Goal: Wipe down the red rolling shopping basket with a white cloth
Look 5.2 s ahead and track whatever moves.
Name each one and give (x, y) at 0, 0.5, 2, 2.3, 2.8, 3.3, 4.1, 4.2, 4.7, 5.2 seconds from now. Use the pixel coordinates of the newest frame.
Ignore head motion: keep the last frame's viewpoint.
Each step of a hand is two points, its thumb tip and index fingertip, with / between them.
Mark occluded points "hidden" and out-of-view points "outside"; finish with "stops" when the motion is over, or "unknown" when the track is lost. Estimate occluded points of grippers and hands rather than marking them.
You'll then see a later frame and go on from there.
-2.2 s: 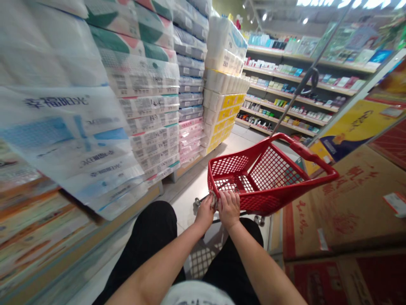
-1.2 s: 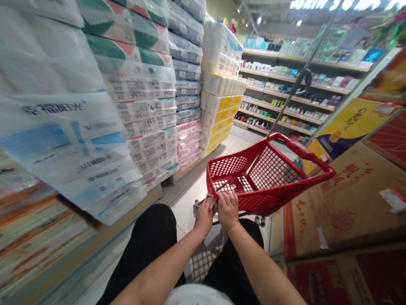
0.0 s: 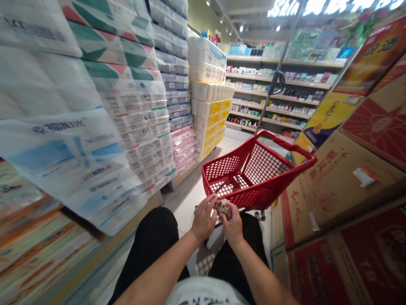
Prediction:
white cloth: (223, 208) (224, 210) (222, 198) (223, 198) (220, 200) (221, 198) (229, 194) (225, 195) (218, 199) (219, 198)
left hand: (215, 211)/(219, 196) (222, 200)/(224, 198) (215, 205)/(220, 199) (216, 205)/(221, 200) (214, 209)/(220, 203) (211, 209)/(217, 202) (216, 205)/(217, 205) (215, 206)/(217, 205) (213, 207)/(216, 205) (211, 207)/(217, 205)
right hand: (225, 213)/(225, 204) (223, 212)/(223, 208) (223, 197)/(222, 190) (224, 197)/(223, 193) (221, 198)/(219, 196) (220, 200)/(218, 197) (225, 196)/(223, 193) (224, 197)/(222, 194) (219, 200)/(217, 200) (219, 201)/(216, 199)

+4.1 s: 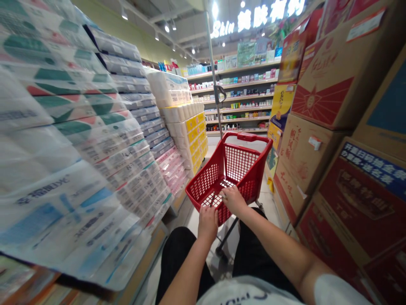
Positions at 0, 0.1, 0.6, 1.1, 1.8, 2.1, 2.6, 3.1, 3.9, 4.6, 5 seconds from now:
white cloth: (224, 196) (221, 199) (215, 204) stops
right hand: (221, 199)/(219, 198) (221, 200)/(218, 199) (217, 205)/(215, 206) stops

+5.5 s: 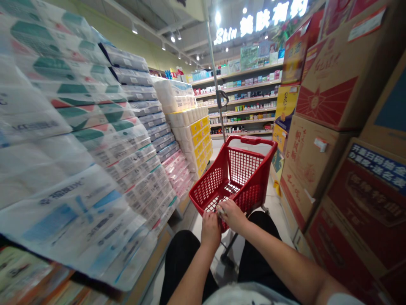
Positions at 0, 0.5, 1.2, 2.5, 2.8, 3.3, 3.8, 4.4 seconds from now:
white cloth: (219, 210) (220, 211) (221, 213) (225, 210) (227, 207) stops
right hand: (220, 209)/(217, 207) (220, 211)/(216, 208) (220, 213)/(216, 209) (224, 207)/(221, 205) (227, 205)/(222, 203) (228, 206)/(222, 202) stops

